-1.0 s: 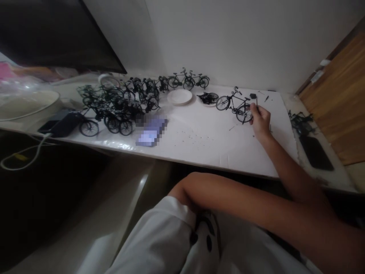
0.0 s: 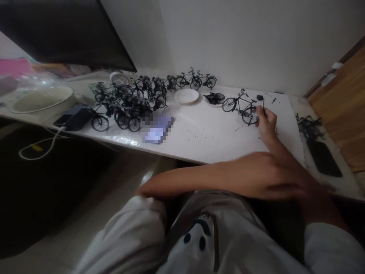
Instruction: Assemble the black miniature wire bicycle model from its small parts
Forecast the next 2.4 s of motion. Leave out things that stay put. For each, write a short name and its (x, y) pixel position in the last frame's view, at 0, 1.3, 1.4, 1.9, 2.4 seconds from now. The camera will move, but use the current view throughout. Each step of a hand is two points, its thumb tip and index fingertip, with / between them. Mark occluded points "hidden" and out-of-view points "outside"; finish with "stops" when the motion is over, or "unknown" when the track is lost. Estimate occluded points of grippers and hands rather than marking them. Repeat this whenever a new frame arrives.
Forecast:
black miniature bicycle model: (241, 106) (240, 111) (239, 111) (238, 114) (238, 114)
small black screwdriver: (263, 106) (261, 109) (260, 110) stops
right hand: (259, 104)/(258, 116) (253, 107)/(253, 115) (252, 107)/(253, 115) (250, 111)/(253, 118) (250, 112)/(254, 119)

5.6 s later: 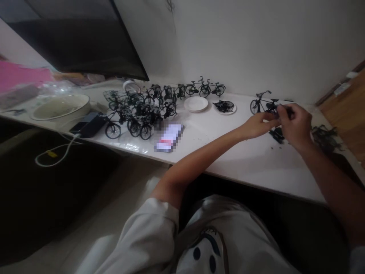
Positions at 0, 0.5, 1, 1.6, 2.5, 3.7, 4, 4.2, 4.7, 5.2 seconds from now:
black miniature bicycle model: (268, 105) (253, 105) (248, 108) (243, 106) (244, 103) (246, 107) (241, 103) stops
small black screwdriver: (287, 109) (280, 109) (271, 116) (264, 121) (267, 121) (262, 125) (253, 132) (251, 134) (252, 137) (247, 137)
left hand: (281, 122)/(280, 125) (256, 112)/(244, 119) (265, 126)/(256, 126) (258, 120)/(247, 116) (257, 121)/(244, 103) (254, 115)/(248, 117) (248, 112)/(242, 113) (245, 111)/(241, 111) (246, 112)/(243, 112) (245, 112)/(244, 113)
right hand: (279, 108)/(278, 111) (276, 104)/(269, 112) (269, 112)/(261, 121) (258, 118)/(255, 122) (260, 116)/(259, 121) (248, 125)/(250, 123) (244, 137)/(246, 135) (243, 137)/(246, 136) (244, 142)/(245, 141) (243, 140)/(239, 138)

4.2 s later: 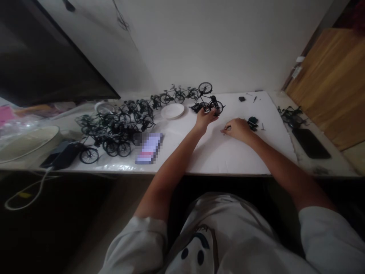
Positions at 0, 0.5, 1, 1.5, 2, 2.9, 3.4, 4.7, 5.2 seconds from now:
black miniature bicycle model: (210, 100) (210, 101) (211, 101) (212, 101) (212, 100) (219, 104) (219, 104) (215, 104) (215, 103)
small black screwdriver: (229, 127) (230, 130) (225, 131) (224, 135) (228, 127) (239, 109) (239, 109) (239, 111) (238, 112)
thin wire rod: hidden hidden hidden hidden (215, 138) (229, 115) hidden hidden hidden
left hand: (217, 108)/(214, 108) (217, 108)/(215, 109) (216, 108)/(217, 109) (218, 108)/(216, 109) (220, 108)/(216, 109) (229, 112)/(225, 112) (229, 114)/(225, 111) (232, 120)/(221, 113) (230, 119)/(220, 112)
right hand: (222, 131)/(225, 130) (223, 136)/(224, 135) (222, 135)/(218, 134) (220, 138)/(217, 138) (218, 137)/(217, 137) (228, 106)/(230, 114) (229, 106)/(231, 116) (230, 108)/(227, 116) (227, 108)/(228, 117)

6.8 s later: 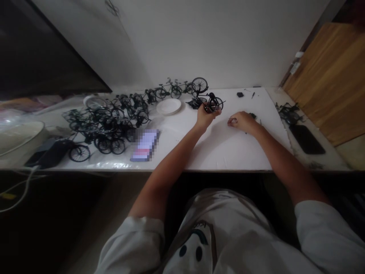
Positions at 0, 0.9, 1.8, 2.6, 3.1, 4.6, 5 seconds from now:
black miniature bicycle model: (207, 97) (210, 98) (215, 99) (216, 96) stops
small black screwdriver: (234, 121) (237, 111) (234, 112) (238, 111) (238, 109) (241, 108) (242, 107)
left hand: (222, 112)/(213, 106) (223, 114)/(215, 108) (228, 118)/(219, 110) (231, 112)/(220, 107) (232, 111)/(219, 107) (231, 113)/(220, 107) (230, 114)/(220, 109)
right hand: (229, 126)/(229, 125) (231, 115)/(233, 114) (226, 113)/(229, 112) (227, 109)/(231, 109) (228, 108)/(232, 107) (226, 109)/(229, 108) (227, 111)/(230, 110)

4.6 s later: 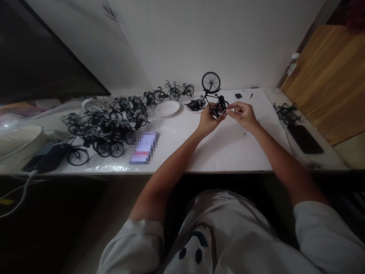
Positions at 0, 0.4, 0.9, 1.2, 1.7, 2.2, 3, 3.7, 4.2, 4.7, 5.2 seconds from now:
small black screwdriver: (239, 110) (240, 109) (240, 109) (239, 108) (239, 109) (238, 109) (237, 109) (234, 105) (231, 111) stops
left hand: (229, 114)/(218, 108) (228, 115)/(219, 110) (228, 115)/(219, 111) (228, 116)/(218, 111) (227, 116)/(218, 112) (226, 115)/(218, 111) (225, 116)/(218, 112) (221, 112)/(213, 109) stops

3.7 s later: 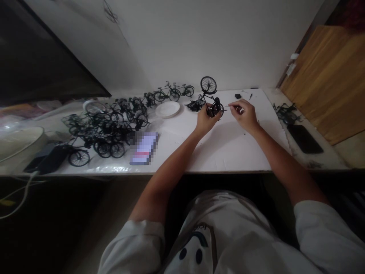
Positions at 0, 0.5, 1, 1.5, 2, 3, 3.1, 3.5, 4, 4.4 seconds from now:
small black screwdriver: (233, 106) (231, 111) (230, 113) (230, 114) (237, 110) hidden hidden hidden (242, 120) (244, 116)
small black pin part: hidden hidden (259, 124) (259, 124) (257, 125) (252, 128) (252, 128) (248, 128) (237, 125) (239, 120)
right hand: (229, 107)/(229, 108) (224, 113)/(225, 113) (223, 113)/(224, 114) (222, 114)/(223, 115) (232, 110)/(229, 111) (248, 132)/(253, 129) (248, 133)/(253, 129) (247, 131)/(249, 129) (235, 126)/(238, 127) (238, 121)/(241, 121)

